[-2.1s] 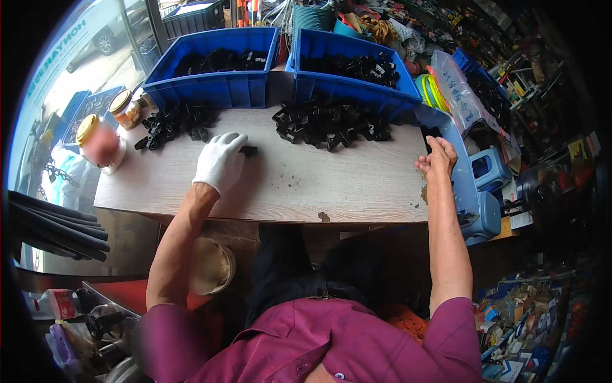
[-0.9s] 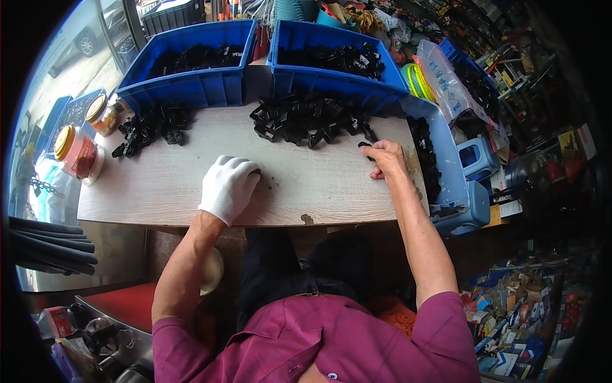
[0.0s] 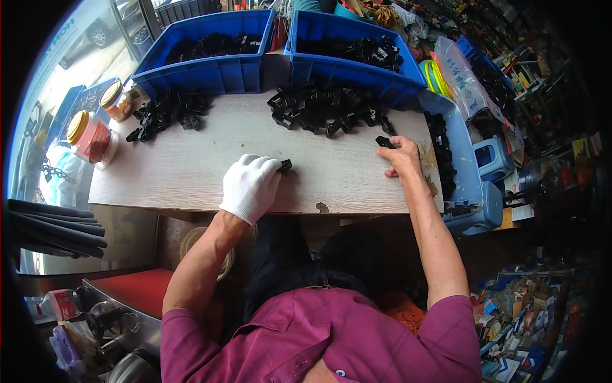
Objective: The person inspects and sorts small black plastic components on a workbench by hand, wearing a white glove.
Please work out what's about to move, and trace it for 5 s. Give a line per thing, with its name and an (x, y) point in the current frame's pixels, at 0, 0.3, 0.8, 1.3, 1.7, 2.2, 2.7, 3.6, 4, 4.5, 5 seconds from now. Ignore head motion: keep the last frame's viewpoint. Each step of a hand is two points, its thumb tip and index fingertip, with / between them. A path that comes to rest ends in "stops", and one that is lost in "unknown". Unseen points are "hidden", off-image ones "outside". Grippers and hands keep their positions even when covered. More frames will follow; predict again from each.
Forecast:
small black plastic insert: (284, 167) (295, 165) (323, 144) (335, 146) (331, 158) (333, 161) hidden hidden hidden hidden hidden
black plastic clip housing: (384, 143) (376, 145) (358, 146) (344, 149) (338, 157) (338, 160) (337, 163) hidden hidden hidden hidden
small black plastic insert: (190, 122) (190, 122) (190, 122) (190, 122) (190, 122) (190, 122) (190, 122) (227, 124) (231, 126) (275, 149) (347, 161)
black plastic clip housing: (387, 125) (387, 125) (387, 125) (387, 125) (387, 125) (387, 125) (387, 125) (387, 125) (386, 126) (364, 148) (354, 162)
left hand: (276, 173)/(277, 166) (287, 171)/(289, 163) (318, 151)/(316, 139) (330, 152)/(333, 140) (322, 160)/(328, 150) (322, 163)/(332, 155) (322, 177)/(328, 164) (222, 130)/(222, 125) (230, 128)/(227, 127) (271, 156)/(273, 138) (336, 162)/(346, 156)
right hand: (378, 146)/(387, 142) (375, 144)/(383, 147) (359, 146)/(362, 151) (337, 156)/(341, 149) (328, 166)/(331, 156) (331, 169)/(330, 156) (332, 172)/(329, 159) (418, 127)/(426, 131) (378, 130)/(389, 127) (362, 155)/(368, 152) (348, 171)/(346, 160)

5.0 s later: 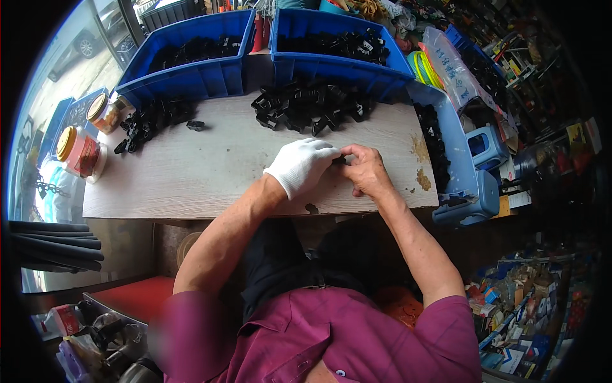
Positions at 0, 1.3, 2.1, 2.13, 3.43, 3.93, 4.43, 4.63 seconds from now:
small black plastic insert: hidden hidden (262, 140) (262, 140) (271, 146) (315, 147) (330, 154) hidden
black plastic clip housing: hidden (334, 121) (339, 122) (340, 123) (339, 155) (331, 154) (338, 155) (337, 158)
left hand: (326, 161)/(335, 153) (200, 135)/(206, 120) (255, 146)/(260, 134) (256, 146)/(260, 134) (266, 153)/(269, 139) (309, 155)/(313, 140) (324, 154)/(335, 145) (323, 159)/(335, 150)
right hand: (338, 169)/(336, 157) (409, 123)/(413, 127) (342, 114)/(342, 112) (343, 115)/(343, 113) (343, 151)/(346, 161) (334, 162)/(337, 144) (337, 163)/(336, 154) (340, 165)/(334, 154)

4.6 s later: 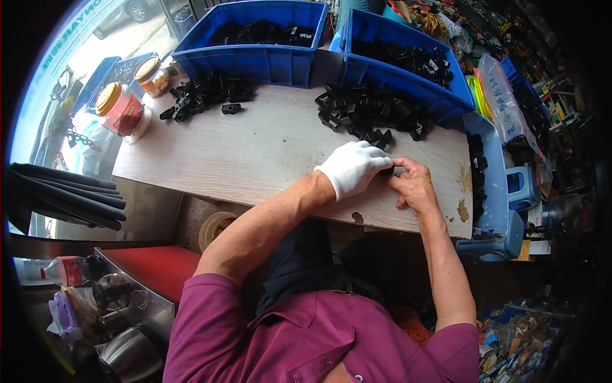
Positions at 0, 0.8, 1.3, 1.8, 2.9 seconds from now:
small black plastic insert: (231, 108) (247, 116) (257, 121) (294, 139) (353, 146)
black plastic clip housing: (384, 139) (384, 139) (384, 139) (384, 139) (364, 146)
left hand: (375, 169)/(388, 163) (231, 110)/(230, 96) (248, 118)/(245, 119) (286, 145)/(289, 135) (349, 147)/(353, 136)
right hand: (389, 179)/(385, 166) (401, 170)/(406, 164) (418, 139)/(420, 146) (386, 135)/(389, 139) (355, 156)/(358, 154)

